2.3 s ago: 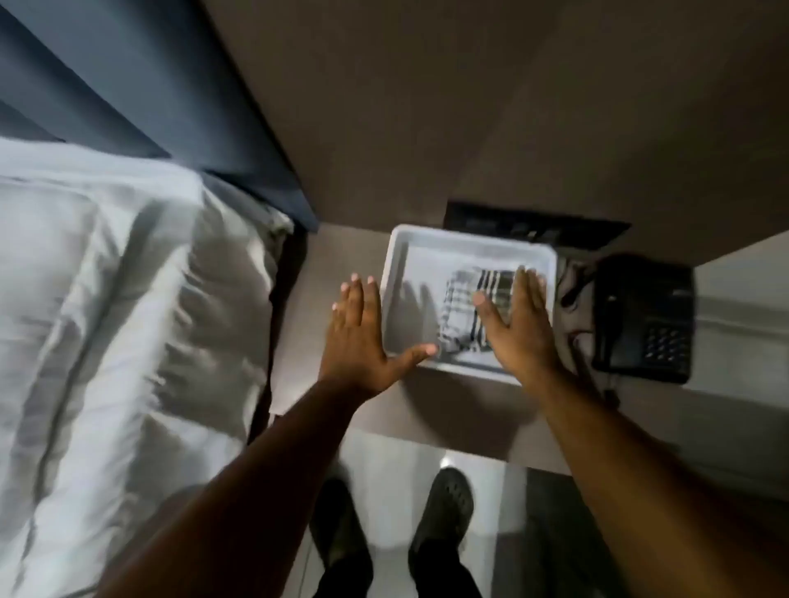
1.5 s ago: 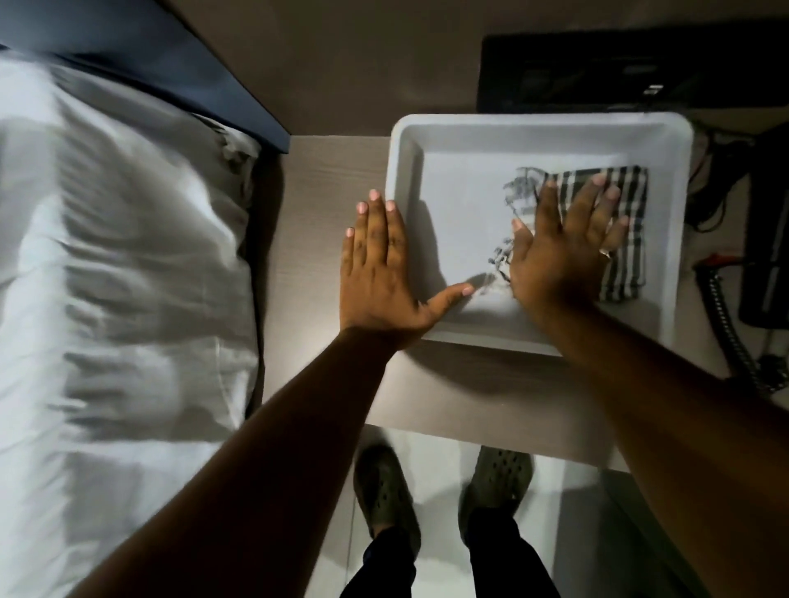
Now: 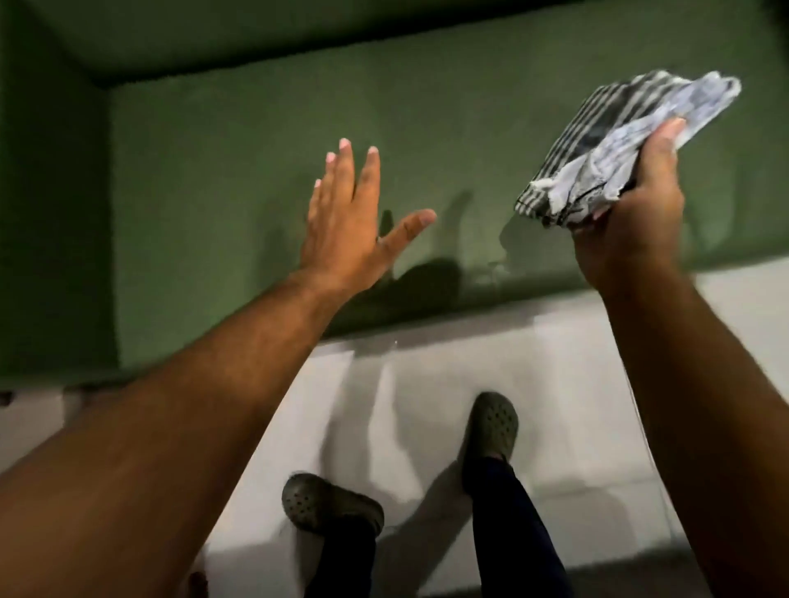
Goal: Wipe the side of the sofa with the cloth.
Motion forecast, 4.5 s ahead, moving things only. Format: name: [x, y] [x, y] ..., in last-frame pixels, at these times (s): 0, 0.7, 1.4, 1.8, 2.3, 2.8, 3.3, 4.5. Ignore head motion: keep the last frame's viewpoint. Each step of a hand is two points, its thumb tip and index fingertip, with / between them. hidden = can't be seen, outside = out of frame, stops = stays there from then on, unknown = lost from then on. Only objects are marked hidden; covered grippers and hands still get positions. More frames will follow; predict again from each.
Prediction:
black and white checkered cloth: [616, 145] [751, 351] [657, 294] [673, 277] [645, 292] [725, 267] [715, 283] [615, 285]
left hand: [429, 209]/[367, 144] outside [766, 264]/outside [763, 267]/outside [759, 268]/outside [755, 268]/outside [751, 267]/outside [640, 278]/[675, 234]
right hand: [661, 120]/[620, 115] outside/[771, 337] [661, 284]/[681, 294] [700, 276]/[684, 283] [647, 284]/[664, 294] [749, 259]/[741, 263] [716, 270]/[734, 280] [616, 273]/[628, 281]

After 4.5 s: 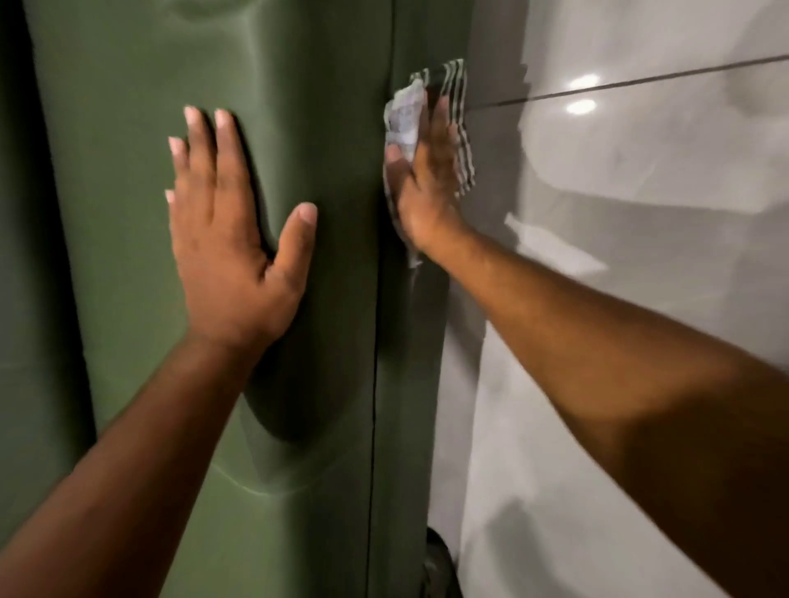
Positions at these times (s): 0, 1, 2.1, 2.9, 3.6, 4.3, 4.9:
black and white checkered cloth: [425, 138] [419, 274] [425, 361] [426, 181] [432, 35] outside [421, 213]
left hand: [300, 197]/[210, 118] [305, 206]/[218, 128] [307, 203]/[218, 127] [307, 208]/[218, 128] [315, 75]/outside [324, 98]/outside [324, 105]/outside
right hand: [390, 148]/[425, 109] [391, 287]/[425, 238] [399, 361]/[434, 323] [397, 184]/[433, 142] [398, 35]/outside outside [398, 207]/[437, 162]

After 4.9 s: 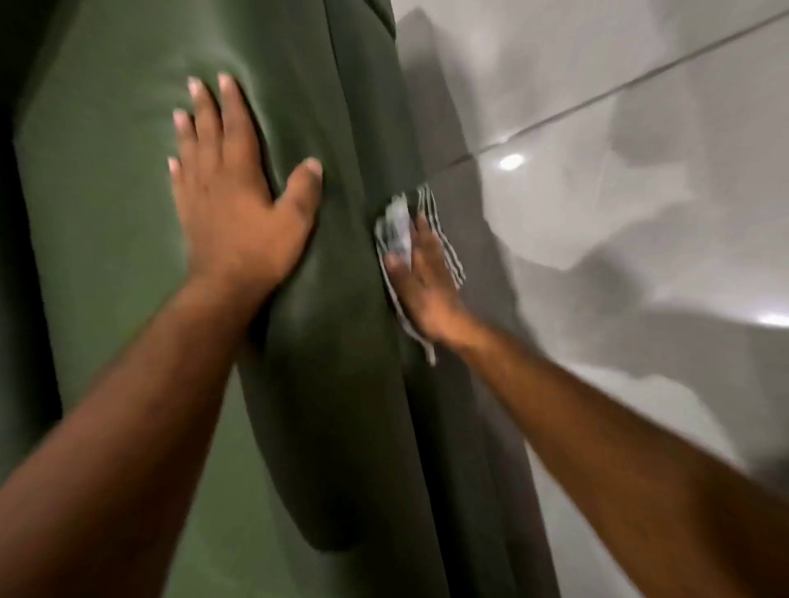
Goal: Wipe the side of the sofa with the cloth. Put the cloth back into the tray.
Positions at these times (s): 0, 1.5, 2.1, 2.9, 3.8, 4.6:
black and white checkered cloth: [415, 253] [472, 468] [486, 500] outside hidden outside
left hand: [310, 163]/[217, 83] [368, 586]/[283, 534] [375, 591]/[288, 535] unknown
right hand: [393, 251]/[417, 206] [447, 468]/[475, 417] [467, 499]/[486, 456] unknown

